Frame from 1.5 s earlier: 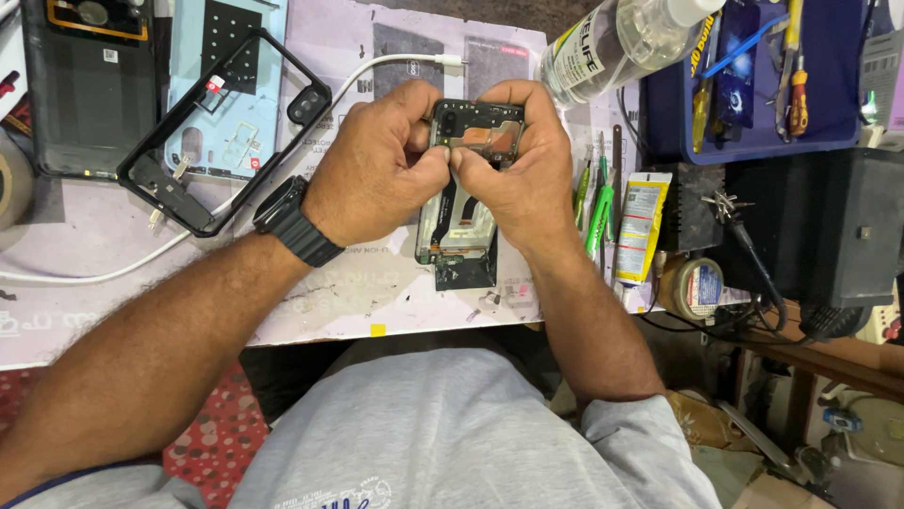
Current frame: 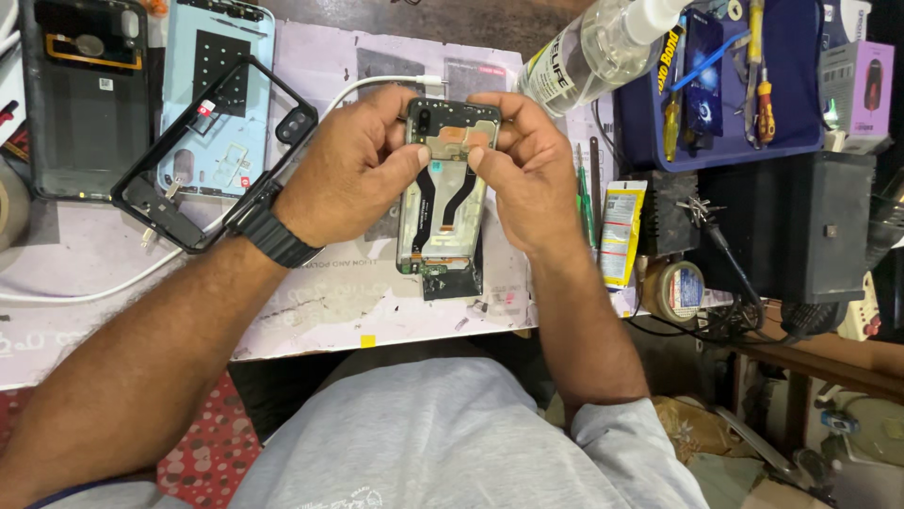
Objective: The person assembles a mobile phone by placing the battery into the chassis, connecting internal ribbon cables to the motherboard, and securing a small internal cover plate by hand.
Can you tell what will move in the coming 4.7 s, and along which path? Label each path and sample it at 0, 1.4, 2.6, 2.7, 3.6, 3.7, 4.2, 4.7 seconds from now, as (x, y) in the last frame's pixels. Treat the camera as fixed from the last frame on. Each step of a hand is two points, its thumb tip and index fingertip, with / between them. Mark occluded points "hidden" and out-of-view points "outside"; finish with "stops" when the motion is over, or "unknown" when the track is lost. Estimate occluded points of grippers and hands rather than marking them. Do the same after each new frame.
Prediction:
opened smartphone chassis: (445, 187) (451, 197) (446, 193) (448, 196) (440, 184) (439, 184) (437, 174) (477, 148)
left hand: (422, 154)/(431, 124) (425, 166)/(432, 143) (422, 158)/(430, 136) (429, 164)/(429, 142) (423, 155)/(424, 123) (423, 151)/(423, 116) (422, 145)/(423, 120) (412, 93)/(418, 82)
right hand: (472, 150)/(474, 97) (450, 166)/(470, 112) (448, 154)/(467, 96) (446, 165)/(470, 108) (464, 157)/(476, 107) (474, 152)/(474, 100) (463, 149)/(497, 79) (496, 209)/(463, 125)

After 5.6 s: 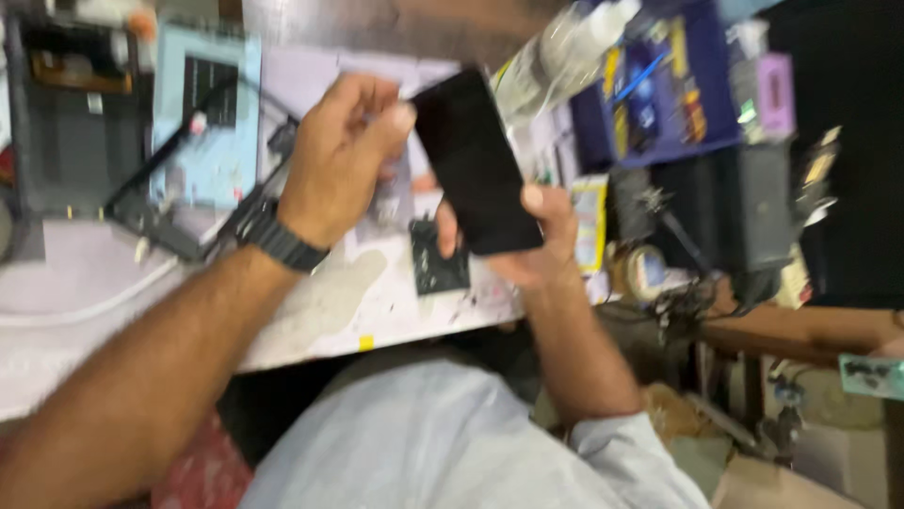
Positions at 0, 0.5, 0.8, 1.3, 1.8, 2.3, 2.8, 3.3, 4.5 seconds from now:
opened smartphone chassis: (475, 161) (390, 139) (376, 133) (373, 125) (375, 137) (380, 142) (367, 140) (369, 147) (379, 139)
left hand: (405, 116)/(404, 103) (371, 92)/(407, 93) (346, 74)/(391, 86) (323, 55)/(394, 68) (350, 84)/(396, 89) (363, 93)/(404, 93) (345, 87)/(389, 88) (348, 94)/(394, 100) (386, 116)/(400, 107)
right hand: (534, 188)/(451, 143) (425, 212)/(455, 129) (450, 295)/(451, 193) (448, 297)/(431, 207) (578, 297)/(630, 221) (606, 337)/(671, 257) (571, 350)/(636, 263) (539, 350)/(605, 250) (452, 298)/(446, 200)

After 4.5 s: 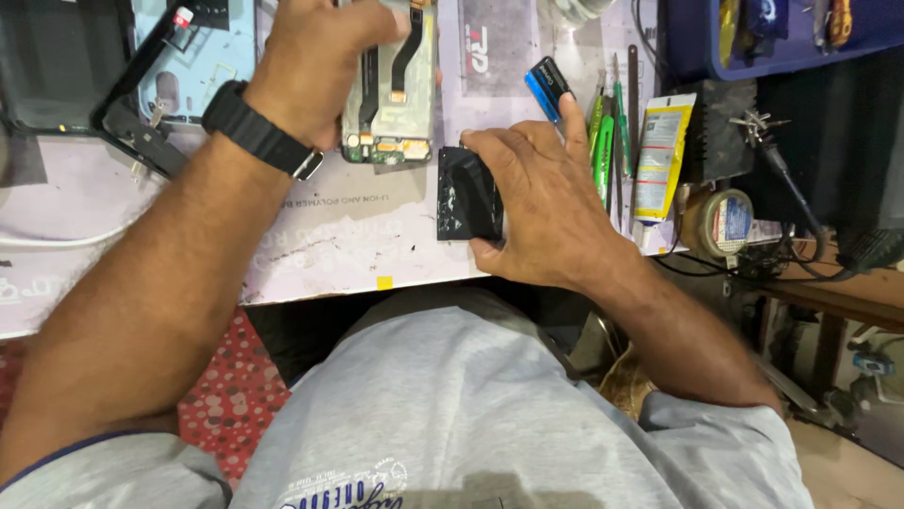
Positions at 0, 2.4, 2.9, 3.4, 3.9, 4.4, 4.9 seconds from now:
opened smartphone chassis: (388, 57) hidden (439, 98) (427, 108) (420, 83) (446, 32) (449, 57)
black phone battery with yellow print: (469, 194) (490, 265) (574, 278) (558, 87) (540, 65) (442, 107) (457, 86)
right hand: (474, 250)/(468, 135) (505, 299)/(502, 295) (574, 306)/(589, 299) (593, 128)/(620, 124) (574, 117)/(596, 117) (473, 146)/(469, 159) (476, 130)/(473, 144)

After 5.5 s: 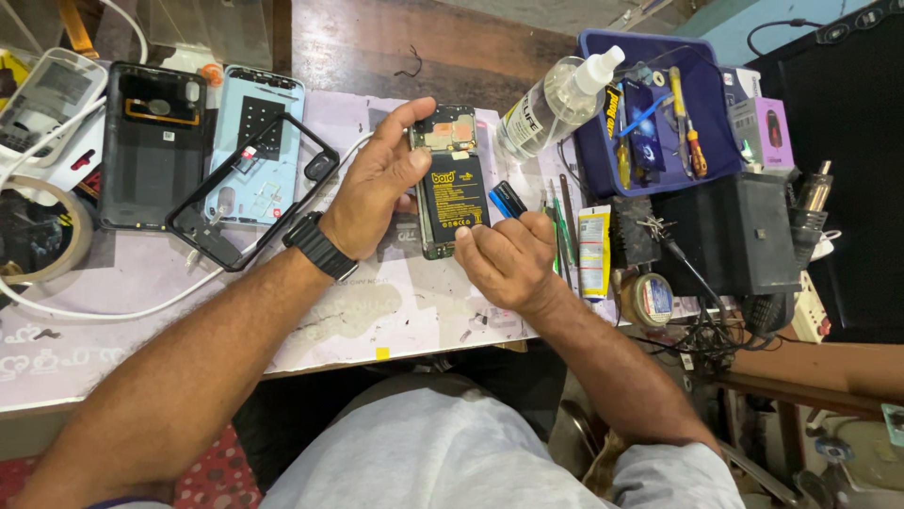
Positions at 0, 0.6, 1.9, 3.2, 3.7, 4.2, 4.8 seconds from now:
left hand: (424, 152)/(433, 107) (419, 159)/(404, 90) (422, 182)/(435, 131) (443, 198)/(439, 133) (442, 210)/(453, 161) (449, 205)/(451, 156) (447, 208)/(443, 183)
right hand: (460, 230)/(461, 231) (467, 234)/(460, 224) (464, 235)/(466, 234) (477, 216)/(471, 206) (475, 207)/(472, 199) (477, 205)/(476, 194) (470, 206)/(464, 190)

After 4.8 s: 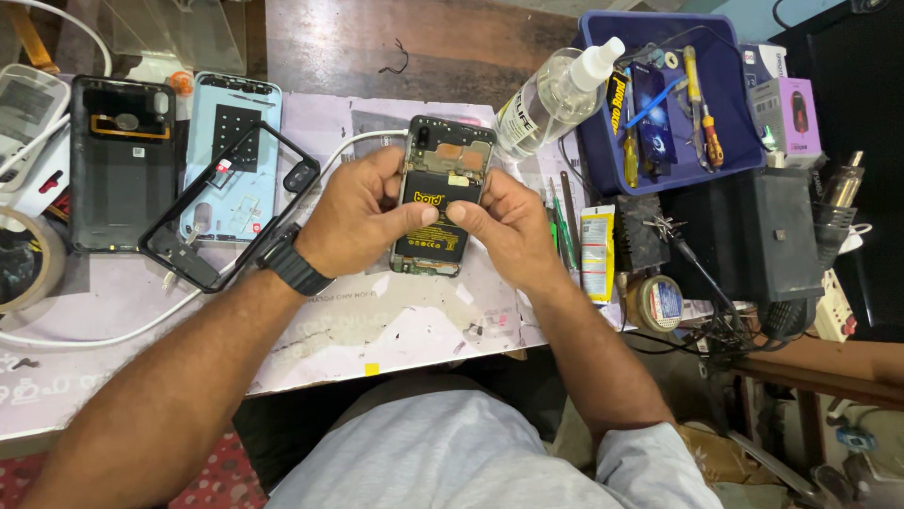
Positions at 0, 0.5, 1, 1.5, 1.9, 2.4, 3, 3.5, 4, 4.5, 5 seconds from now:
right hand: (457, 211)/(451, 193) (462, 210)/(485, 166) (454, 209)/(457, 185) (453, 209)/(455, 193) (452, 208)/(456, 190) (450, 203)/(454, 186) (452, 200)/(456, 188) (462, 207)/(471, 195) (454, 216)/(459, 194) (456, 219)/(464, 204) (457, 224)/(480, 196)

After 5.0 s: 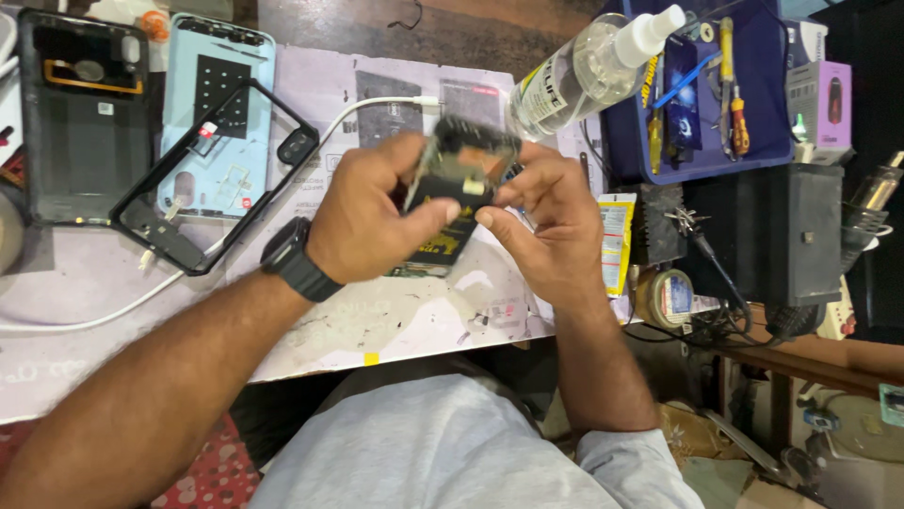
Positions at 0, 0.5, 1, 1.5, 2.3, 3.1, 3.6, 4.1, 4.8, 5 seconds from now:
opened smartphone chassis: (452, 197) (405, 151) (419, 179) (422, 184) (414, 185) (411, 191) (426, 193) (431, 198) (446, 199) (447, 198)
black phone battery with yellow print: (444, 219) (411, 173) (414, 203) (416, 206) (413, 208) (410, 214) (421, 217) (426, 219) (438, 219) (438, 220)
left hand: (448, 207)/(453, 166) (384, 119)/(440, 117) (384, 139)/(452, 138) (393, 144)/(456, 135) (386, 132)/(447, 143) (387, 138)/(448, 152) (434, 206)/(458, 161) (422, 224)/(464, 165) (431, 234)/(458, 165) (432, 235)/(459, 164)
right hand: (477, 217)/(507, 189) (452, 221)/(460, 177) (435, 230)/(446, 167) (421, 225)/(434, 165) (411, 221)/(431, 167) (408, 224)/(428, 174) (459, 215)/(508, 166) (457, 219)/(498, 181) (458, 213)/(473, 191) (458, 214)/(474, 194)

